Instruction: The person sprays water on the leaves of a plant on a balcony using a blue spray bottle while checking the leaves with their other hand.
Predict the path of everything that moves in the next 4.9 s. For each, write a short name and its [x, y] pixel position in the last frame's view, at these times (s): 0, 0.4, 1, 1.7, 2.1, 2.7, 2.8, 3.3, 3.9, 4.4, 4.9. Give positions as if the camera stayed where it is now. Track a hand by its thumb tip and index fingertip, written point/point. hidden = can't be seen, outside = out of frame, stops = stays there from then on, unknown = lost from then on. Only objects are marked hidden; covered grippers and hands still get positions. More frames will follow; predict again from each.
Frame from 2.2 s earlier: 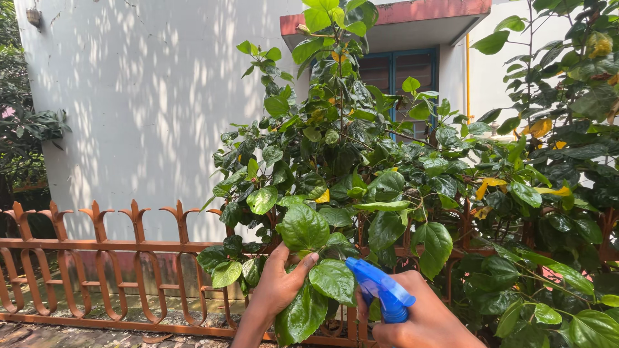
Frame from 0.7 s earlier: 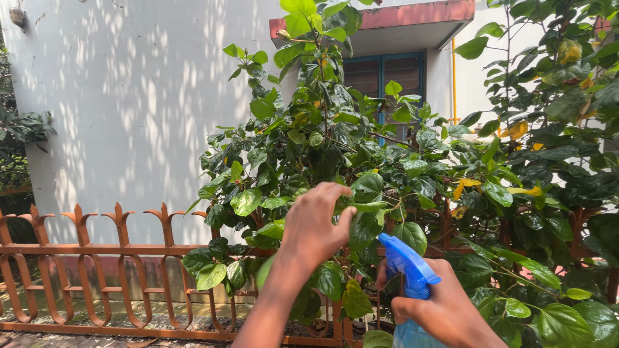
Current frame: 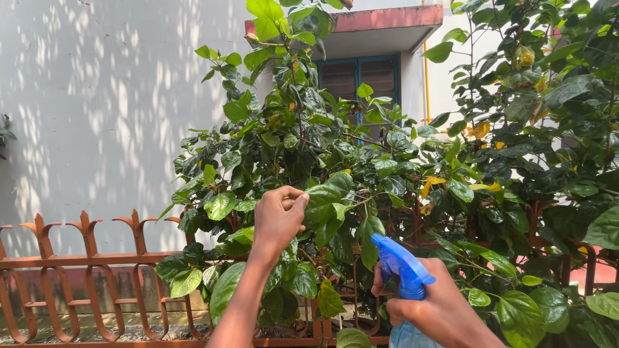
blue spray bottle: [411, 298] [428, 303] [421, 300] [401, 298] [394, 306] [350, 320] [341, 323] outside outside outside outside
left hand: [305, 196]/[306, 197] [308, 186]/[308, 187] [320, 178]/[321, 178] [322, 195]/[320, 191] [317, 209]/[314, 207] [307, 281]/[310, 281] [312, 310]/[314, 296] outside outside/[269, 344] outside/[278, 347] outside
right hand: [387, 306]/[375, 281] [406, 318]/[398, 298] [408, 314]/[408, 299] [381, 309]/[376, 288] [368, 287]/[358, 261] [334, 338]/[323, 305] outside/[316, 316] outside outside outside/[316, 334] outside/[331, 335]

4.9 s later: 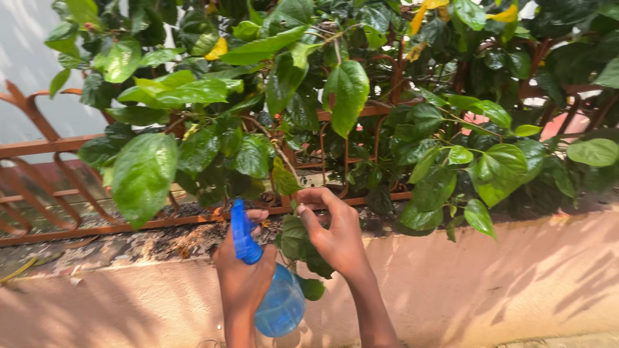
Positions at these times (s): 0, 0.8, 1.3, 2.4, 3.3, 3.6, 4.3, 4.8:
blue spray bottle: [268, 276] [263, 269] [274, 277] [248, 286] [244, 290] [242, 288] [253, 288] [258, 292]
left hand: [268, 244]/[259, 217] [270, 242]/[261, 214] [281, 254]/[281, 220] [251, 260]/[243, 233] [244, 260]/[234, 234] [245, 259]/[235, 231] [257, 257]/[243, 234] [262, 267]/[253, 241]
right hand: [300, 208]/[300, 194] [305, 199]/[303, 181] [310, 202]/[307, 186] [303, 208]/[299, 194] [299, 214]/[298, 196] [297, 215]/[297, 197] [308, 214]/[307, 193] [315, 228]/[317, 212]

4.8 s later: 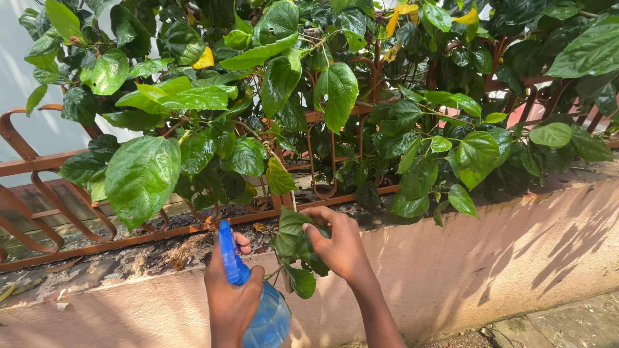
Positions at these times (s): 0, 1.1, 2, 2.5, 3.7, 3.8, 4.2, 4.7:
blue spray bottle: [253, 293] [253, 295] [255, 297] [258, 295] [252, 304] [252, 305] [254, 306] [248, 307]
left hand: [256, 269]/[245, 243] [258, 272]/[246, 245] [262, 277]/[254, 250] [265, 276]/[259, 246] [259, 284]/[247, 253] [257, 287]/[246, 253] [260, 291]/[252, 256] [257, 291]/[247, 260]
right hand: [305, 225]/[305, 210] [296, 228]/[295, 217] [291, 228]/[290, 218] [292, 228]/[291, 217] [296, 233]/[297, 217] [295, 234]/[296, 218] [297, 237]/[297, 221] [301, 237]/[304, 220]

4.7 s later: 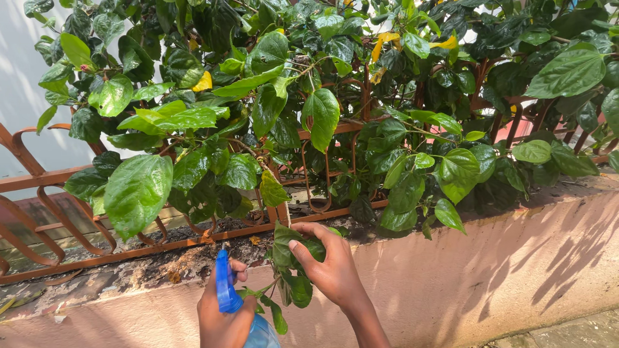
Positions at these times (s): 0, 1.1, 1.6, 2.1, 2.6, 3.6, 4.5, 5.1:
blue spray bottle: [243, 312] [258, 288] [278, 293] [319, 270] [381, 232] [467, 249] [499, 238] [505, 237]
left hand: [252, 297]/[243, 267] [275, 238]/[253, 226] [278, 264]/[238, 224] [238, 242]/[248, 234] [322, 172]/[323, 171] [403, 197]/[402, 197] [438, 215]/[427, 201] [423, 222]/[415, 209]
right hand: [293, 243]/[296, 228] [234, 270]/[245, 223] [255, 273]/[257, 250] [302, 252]/[295, 229] [365, 208]/[363, 189] [449, 244]/[438, 223] [485, 249]/[475, 241] [496, 249]/[480, 236]

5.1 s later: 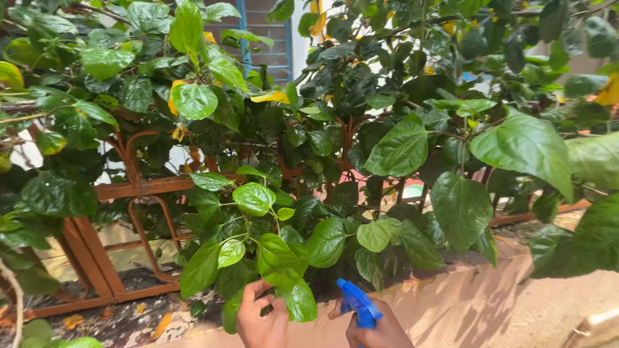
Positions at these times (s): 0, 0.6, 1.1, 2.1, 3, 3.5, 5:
blue spray bottle: [365, 314] [365, 309] [372, 316] [378, 313] [390, 312] [391, 320] [419, 306]
left hand: [281, 299]/[272, 281] [318, 281]/[309, 275] [331, 278]/[322, 276] [336, 264]/[332, 263] [333, 260]/[320, 250] [319, 248]/[306, 234] [337, 239]/[335, 234]
right hand: [354, 334]/[339, 316] [355, 316]/[344, 301] [352, 300]/[342, 286] [359, 296]/[347, 281] [372, 296]/[360, 280] [372, 308]/[363, 298] [406, 302]/[396, 292]

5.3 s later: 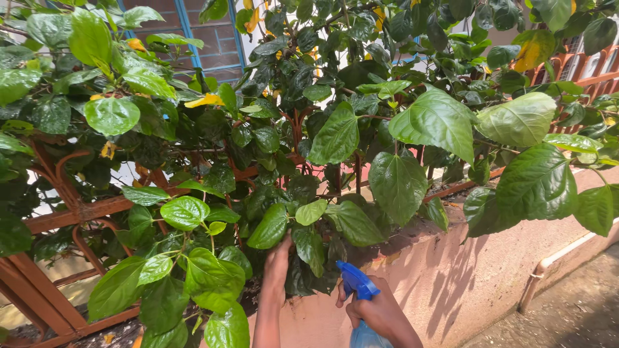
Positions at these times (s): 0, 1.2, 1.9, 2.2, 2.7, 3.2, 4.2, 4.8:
blue spray bottle: [366, 311] [352, 323] [348, 335] [335, 320] [329, 282] [361, 270] [372, 299] [359, 303]
left hand: [289, 239]/[292, 237] [198, 247]/[232, 209] [181, 234]/[212, 202] [180, 241]/[215, 207] [180, 244]/[219, 213] [192, 247]/[240, 217] [221, 242]/[252, 221] [242, 244]/[275, 228]
right hand: [353, 313]/[345, 300] [337, 323]/[327, 305] [329, 322]/[316, 306] [309, 304]/[296, 290] [302, 267]/[288, 256] [331, 259]/[316, 248] [343, 298]/[329, 290] [329, 299]/[318, 292]

